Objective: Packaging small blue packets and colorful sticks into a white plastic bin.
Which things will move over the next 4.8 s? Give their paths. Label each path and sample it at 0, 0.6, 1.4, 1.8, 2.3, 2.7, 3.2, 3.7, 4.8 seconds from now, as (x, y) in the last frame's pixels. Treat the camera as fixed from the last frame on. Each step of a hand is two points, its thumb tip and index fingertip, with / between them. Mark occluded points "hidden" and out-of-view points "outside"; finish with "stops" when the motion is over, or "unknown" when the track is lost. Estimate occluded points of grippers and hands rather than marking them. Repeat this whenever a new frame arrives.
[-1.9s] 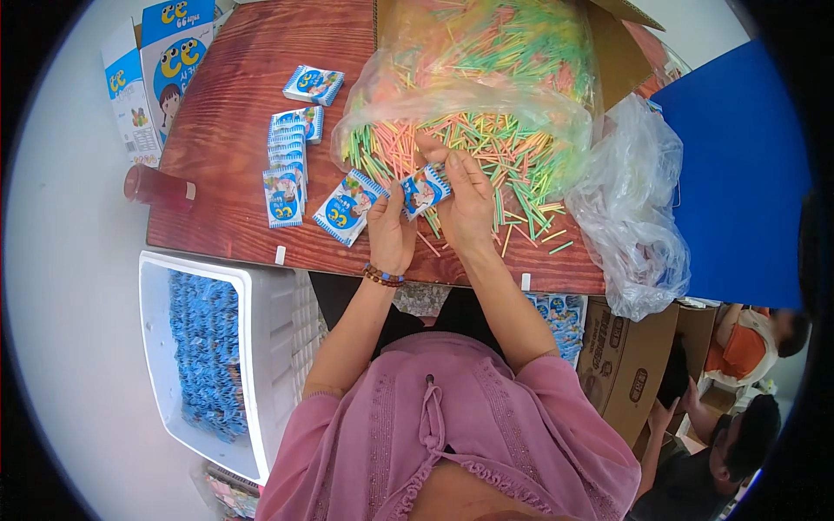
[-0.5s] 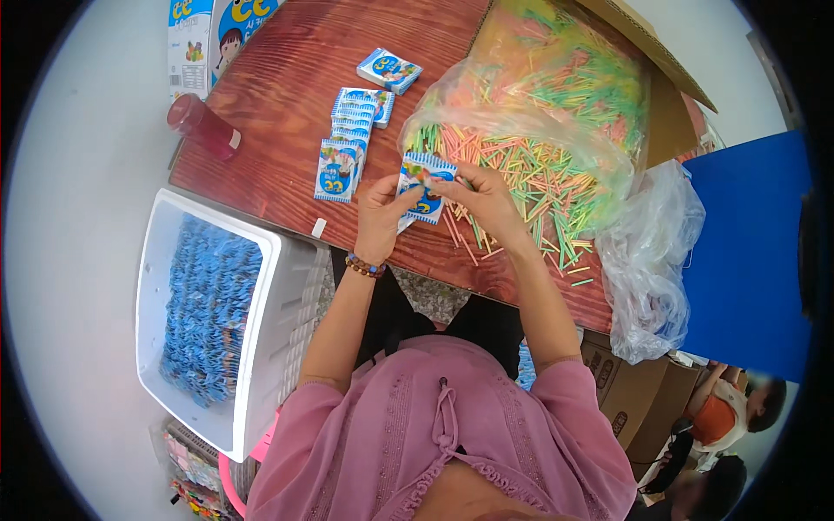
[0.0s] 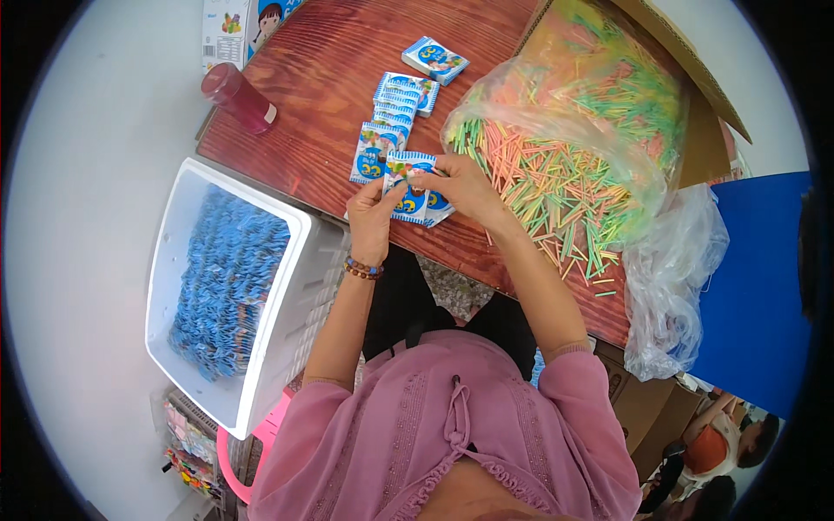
small blue candy packet: (408, 185) (370, 171) stops
small blue candy packet: (439, 206) (439, 206) (458, 193) (469, 206) (480, 221) (479, 217) (497, 224) (481, 227) (477, 223)
left hand: (401, 185)/(403, 176) (366, 173)/(348, 153) (442, 194)/(432, 190) (460, 198)/(462, 190) (471, 210)/(473, 203) (461, 198)/(468, 195) (475, 203)/(484, 200) (463, 208)/(469, 209) (458, 205)/(465, 206)
right hand: (414, 180)/(419, 187) (389, 155)/(397, 162) (497, 183)/(497, 178) (494, 204)/(492, 203) (501, 216)/(499, 220) (517, 215)/(516, 219) (511, 249)/(506, 230) (617, 200)/(613, 191) (608, 177)/(599, 173)

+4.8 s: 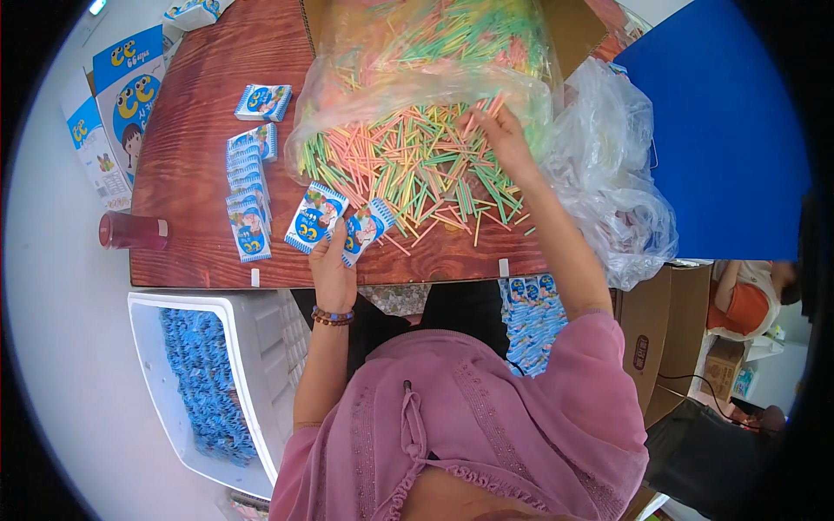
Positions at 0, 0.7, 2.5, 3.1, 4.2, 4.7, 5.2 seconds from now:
small blue candy packet: (366, 229) (372, 220) (383, 203) (379, 195) (371, 210) (367, 203) (356, 214)
bunch of colorful sticks: (485, 112) (469, 132) (429, 172) hidden hidden hidden hidden
left hand: (336, 225)/(344, 220) (341, 218)/(349, 212) (352, 197)/(364, 194) (351, 198)/(362, 185) (341, 209)/(356, 191) (338, 209)/(349, 197) (334, 219)/(337, 197)
right hand: (477, 112)/(468, 113) (450, 138)/(446, 135) (419, 165)/(411, 160) (394, 174)/(383, 141) (429, 164)/(425, 161) (389, 206)/(381, 184) (371, 193)/(362, 192)

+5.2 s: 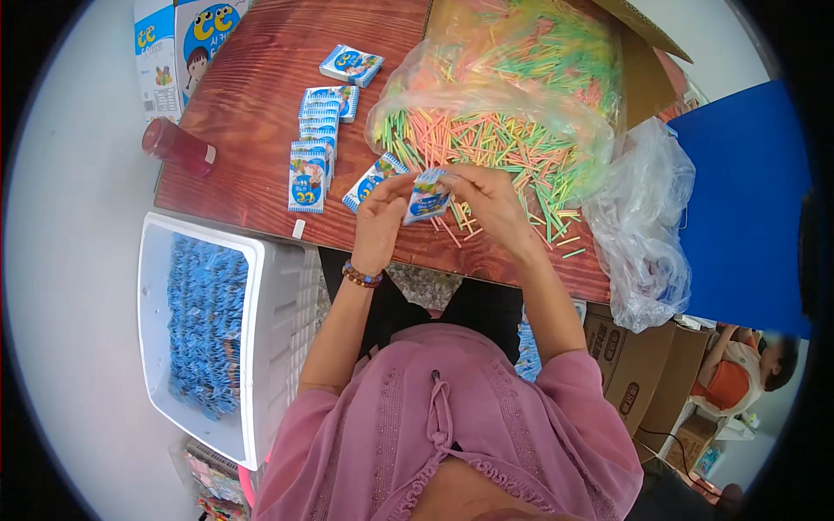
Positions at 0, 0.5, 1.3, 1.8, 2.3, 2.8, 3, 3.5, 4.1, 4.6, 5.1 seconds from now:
small blue candy packet: (426, 197) (372, 204) (309, 181) hidden hidden hidden hidden hidden hidden hidden hidden
stack of blue candy packets: (317, 138) (317, 138) (314, 146) (311, 159) (304, 183) (311, 170) (308, 167) (313, 164) (216, 362) (224, 422) (230, 404)
left hand: (403, 195)/(409, 176) (366, 208)/(366, 197) (334, 186)/(280, 166) (336, 178)/(277, 160) (332, 195)/(277, 180) (347, 186)/(277, 176) (341, 182)/(274, 174) (289, 325)/(248, 322) (224, 452)/(215, 454) (229, 457)/(222, 463) (227, 449)/(213, 454)
right hand: (449, 180)/(439, 178) (384, 187)/(383, 190) (336, 113)/(335, 108) (306, 129)/(317, 122) (301, 192)/(301, 170) (314, 182)/(311, 159) (315, 177)/(311, 158) (313, 150)/(313, 131) (207, 356)/(207, 336) (218, 416)/(221, 412) (229, 401)/(228, 389)

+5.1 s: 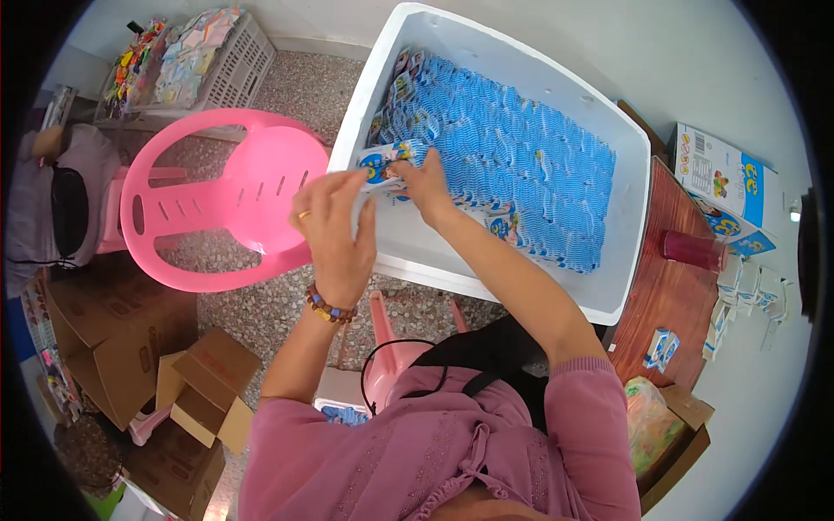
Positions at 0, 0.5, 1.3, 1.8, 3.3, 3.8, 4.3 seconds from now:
left hand: (357, 198)/(344, 163) (398, 177)/(395, 168) (384, 162)/(380, 170) (390, 176)/(383, 181) (455, 170)/(459, 130) (601, 381)/(611, 367) (603, 377)/(613, 364)
right hand: (393, 162)/(407, 158) (379, 173)/(397, 161) (389, 173)/(391, 171) (385, 176)/(392, 159) (562, 347)/(569, 339) (541, 400)/(547, 392) (539, 411)/(544, 405)

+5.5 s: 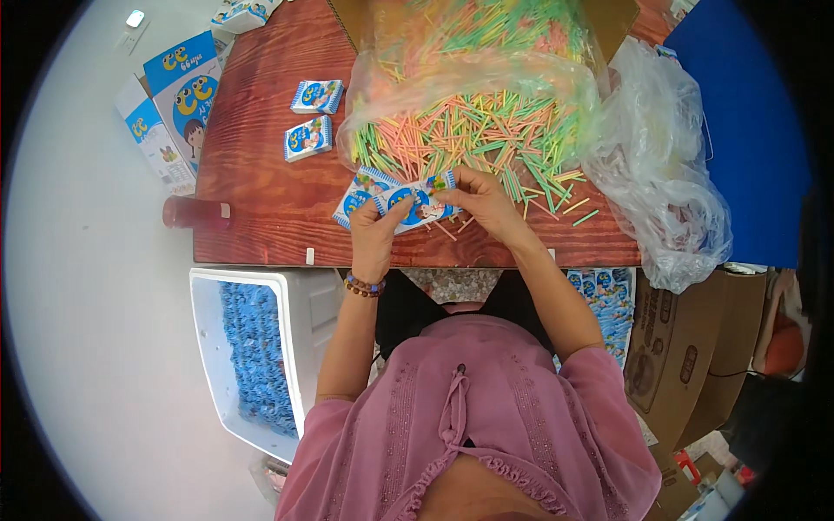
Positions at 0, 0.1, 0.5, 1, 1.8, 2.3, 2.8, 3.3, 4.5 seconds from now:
small blue candy packet: (417, 203) (418, 201) (413, 206) (433, 209) (427, 227) (423, 223) (420, 216) (427, 207) (430, 188)
bunch of colorful sticks: hidden hidden hidden hidden hidden (541, 137) (480, 143) (484, 146) (473, 162)
left hand: (407, 202)/(407, 196) (407, 203)/(407, 197) (389, 202)/(397, 198) (409, 208)/(422, 208) (406, 226)/(416, 225) (403, 223)/(413, 222) (403, 218)/(411, 214) (407, 207)/(418, 208) (409, 187)/(423, 183)
right hand: (440, 192)/(439, 196) (440, 196)/(450, 203) (459, 197)/(456, 196) (457, 229)/(448, 220) (544, 158)/(545, 141) (542, 146)/(542, 128) (478, 145)/(473, 137) (479, 149)/(481, 138) (469, 154)/(451, 151)

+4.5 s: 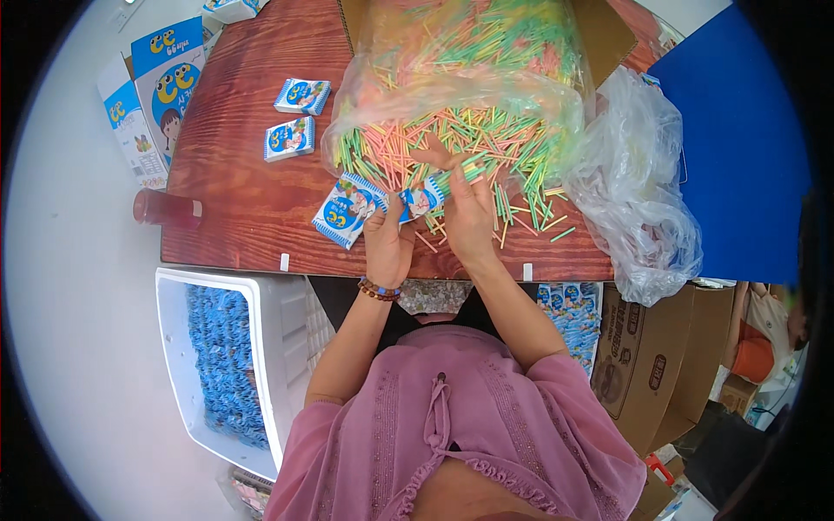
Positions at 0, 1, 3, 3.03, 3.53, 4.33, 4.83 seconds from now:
small blue candy packet: (417, 199) (403, 177) (291, 167) stops
small blue candy packet: (348, 210) (348, 210) (387, 218) (389, 218) (402, 218) (412, 218) (407, 228)
left hand: (392, 197)/(406, 194) (366, 191)/(392, 166) (372, 210)/(372, 205) (376, 208)/(377, 204) (379, 207)/(383, 203) (382, 205)/(392, 204) (376, 220)/(386, 219)
right hand: (460, 168)/(442, 163) (410, 186)/(420, 193) (407, 204)/(405, 201) (413, 202)/(410, 199) (419, 209)/(429, 219) (424, 238)/(422, 234) (520, 148)/(512, 128)

